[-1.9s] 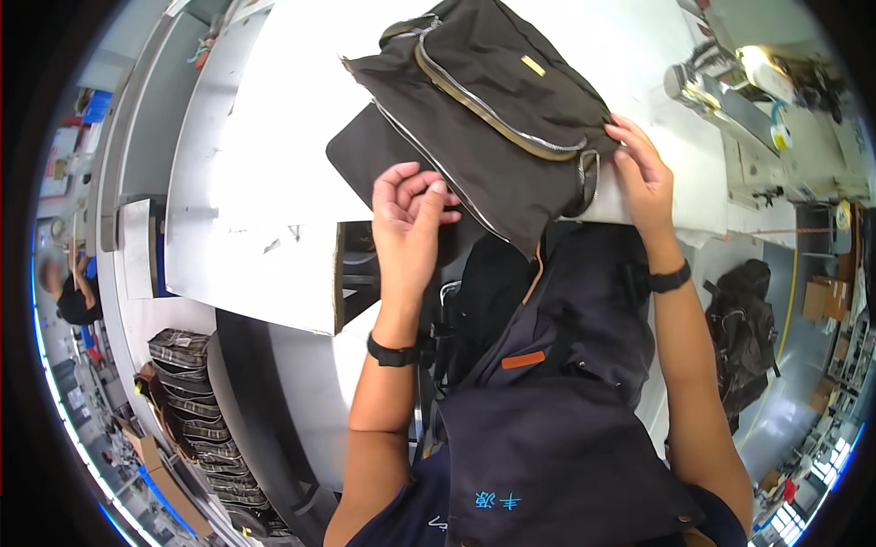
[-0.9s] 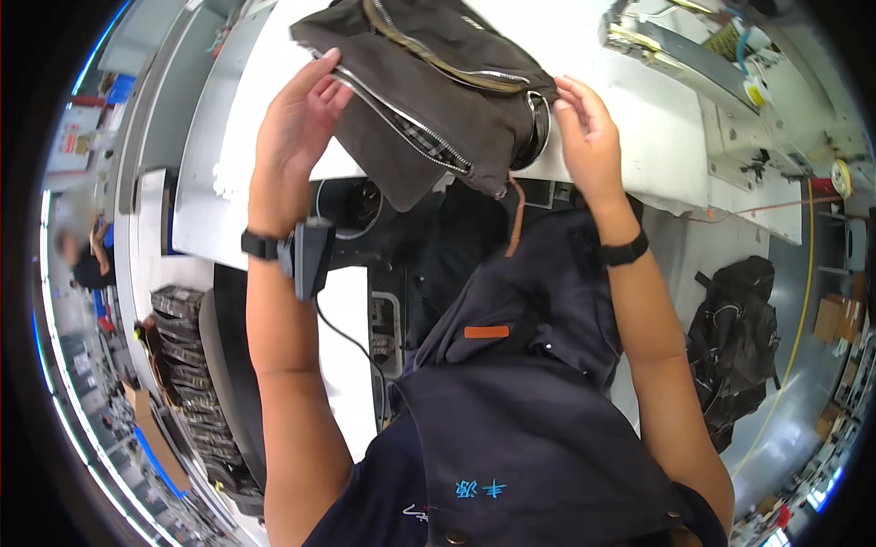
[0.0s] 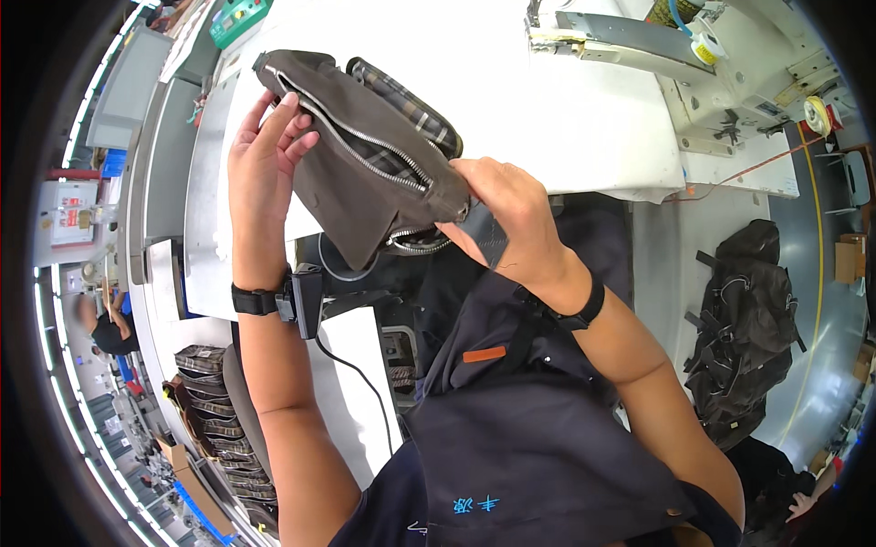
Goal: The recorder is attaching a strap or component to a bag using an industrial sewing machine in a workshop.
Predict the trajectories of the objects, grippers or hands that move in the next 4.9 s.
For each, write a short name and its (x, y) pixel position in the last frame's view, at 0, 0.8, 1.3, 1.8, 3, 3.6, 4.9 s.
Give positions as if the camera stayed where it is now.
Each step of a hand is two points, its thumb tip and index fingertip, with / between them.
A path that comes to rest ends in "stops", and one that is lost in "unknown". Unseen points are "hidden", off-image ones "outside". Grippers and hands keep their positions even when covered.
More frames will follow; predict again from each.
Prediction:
dark brown zippered bag: (367, 153) (357, 126) (360, 120) (358, 115) (374, 213) (379, 214) (396, 223)
blue thread snips: hidden hidden hidden hidden hidden (694, 181) (522, 229)
left hand: (289, 98)/(280, 91) (422, 207)/(414, 191) (429, 174)/(425, 192) (425, 159)/(427, 171) (432, 170)/(447, 150) (445, 176)/(458, 167) (453, 192)/(467, 183)
right hand: (447, 216)/(449, 169) (441, 210)/(443, 166) (440, 217)/(451, 171) (445, 213)/(454, 167) (680, 174)/(681, 151) (699, 197)/(698, 175) (503, 240)/(511, 222)

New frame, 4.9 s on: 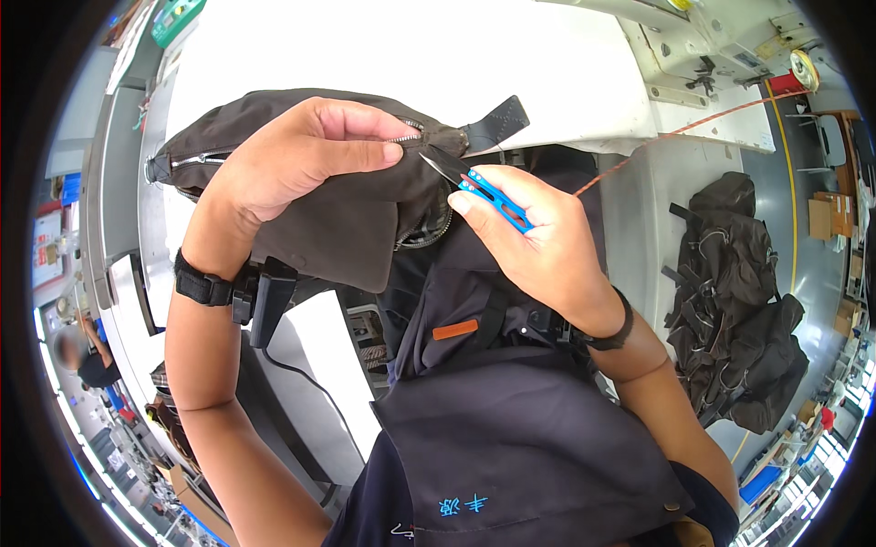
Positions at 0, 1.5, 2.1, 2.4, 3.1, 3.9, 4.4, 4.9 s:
dark brown zippered bag: (335, 198) (350, 212) (350, 211) (311, 172) (319, 167) (307, 179) (260, 210) (227, 222)
blue thread snips: (479, 189) (509, 154) (480, 127) (486, 131) (603, 140) (651, 103) stops
left hand: (396, 155)/(412, 144) (411, 170)/(419, 160) (390, 134)/(401, 151) (414, 168)/(415, 163) (427, 171)/(399, 187) (385, 235)/(382, 194) (326, 287)/(313, 256) (217, 127)/(187, 172)
right hand: (457, 204)/(465, 182) (456, 157)/(454, 148) (439, 136)/(428, 153) (443, 140)/(435, 153) (572, 118)/(576, 106) (666, 111)/(665, 98) (355, 241)/(325, 219) (279, 248)/(294, 215)

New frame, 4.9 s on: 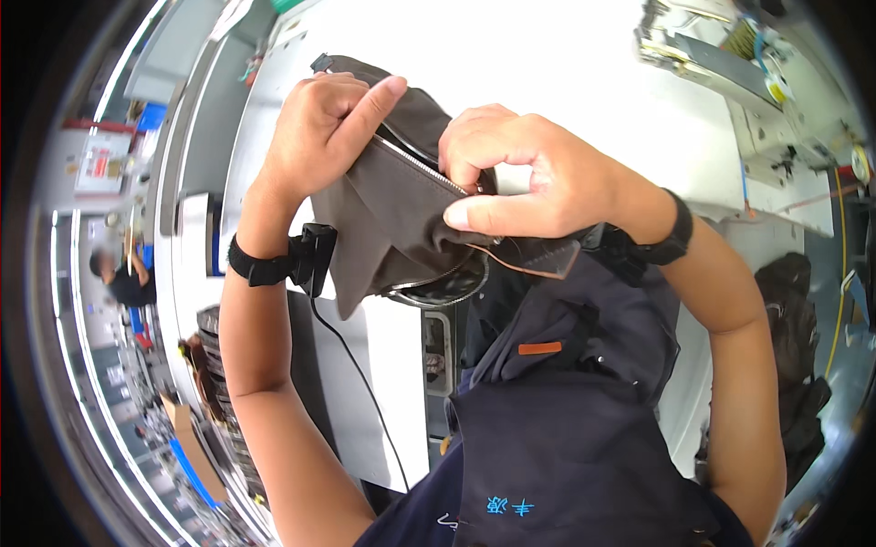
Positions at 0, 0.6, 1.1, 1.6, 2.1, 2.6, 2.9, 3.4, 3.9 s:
dark brown zippered bag: (397, 185) (572, 70) (577, 67) (599, 58) (565, 34) (583, 38) stops
left hand: (401, 94)/(347, 125) outside (562, 0)/outside (587, 42)/(594, 11) (623, 92)/(641, 74) (621, 91)/(643, 75) (620, 98)/(641, 80) (627, 97)/(644, 77) (620, 94)/(632, 79)
right hand: (463, 224)/(480, 199) (645, 77)/(638, 93) (637, 72)/(633, 85) (645, 74)/(631, 90) (635, 97)/(630, 76) (649, 106)/(644, 91) (649, 105)/(647, 90) (656, 100)/(653, 84) (657, 101)/(654, 85)

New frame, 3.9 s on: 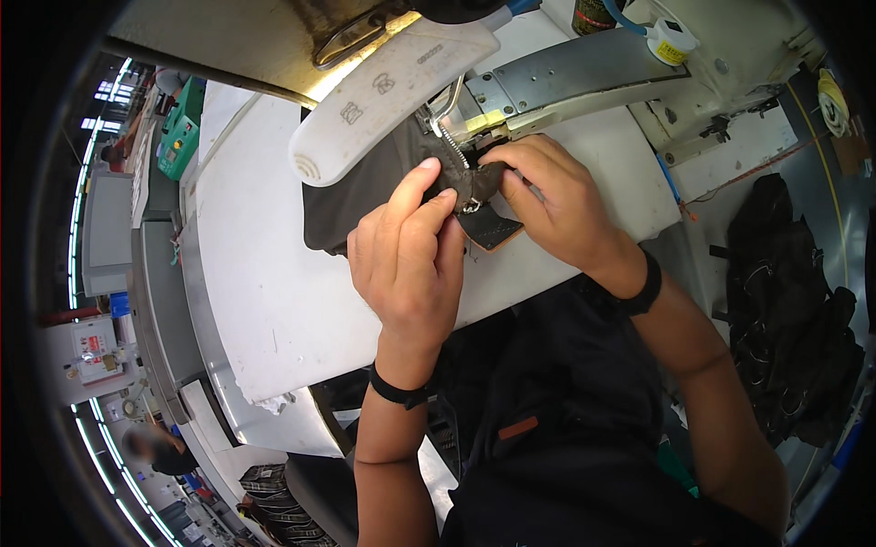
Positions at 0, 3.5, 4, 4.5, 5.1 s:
dark brown zippered bag: (376, 178) (342, 130) (341, 127) (346, 116) (356, 119)
left hand: (450, 210)/(448, 194) (444, 170)/(424, 154) (444, 171)/(421, 143) (449, 168)/(424, 156) (454, 172)/(427, 126)

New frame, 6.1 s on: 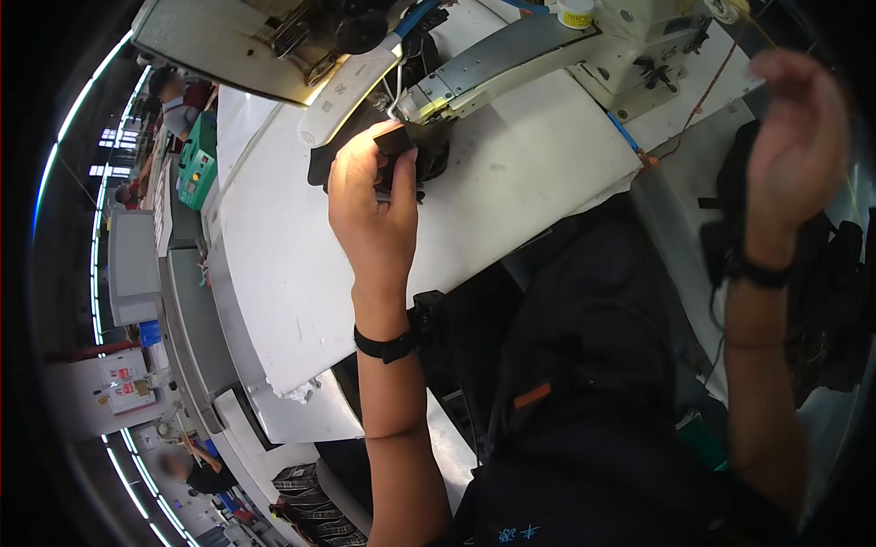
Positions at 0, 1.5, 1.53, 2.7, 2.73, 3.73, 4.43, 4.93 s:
dark brown zippered bag: (390, 137) (412, 143) (412, 140) (439, 136) (440, 135) (439, 132) (442, 133) (446, 130)
left hand: (408, 155)/(396, 138) (405, 159)/(389, 141) (405, 159)/(388, 141) (420, 160)/(413, 138) (420, 160)/(412, 136) (417, 161)/(409, 136) (414, 159)/(406, 131) (418, 153)/(410, 127)

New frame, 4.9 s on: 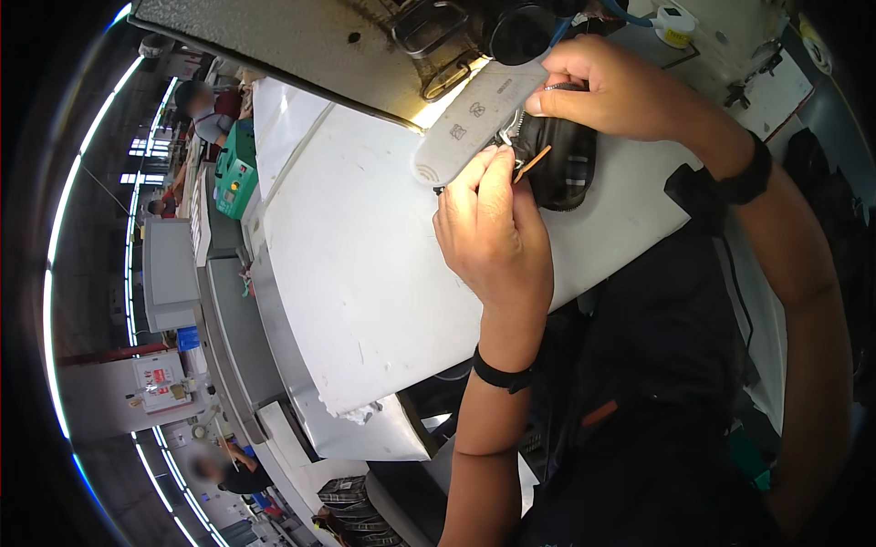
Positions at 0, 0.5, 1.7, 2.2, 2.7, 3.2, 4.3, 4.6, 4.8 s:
dark brown zippered bag: (547, 153) (549, 156) (548, 155) (550, 155) (552, 156) (553, 153) (465, 141) (455, 149) (455, 149)
right hand: (531, 117)/(560, 108) (539, 107)/(548, 105) (539, 109)/(549, 102) (539, 105)/(545, 102) (538, 105)/(541, 96) (536, 103)/(535, 92) (543, 95)/(568, 96) (539, 98)/(553, 99) (540, 98)/(573, 103)

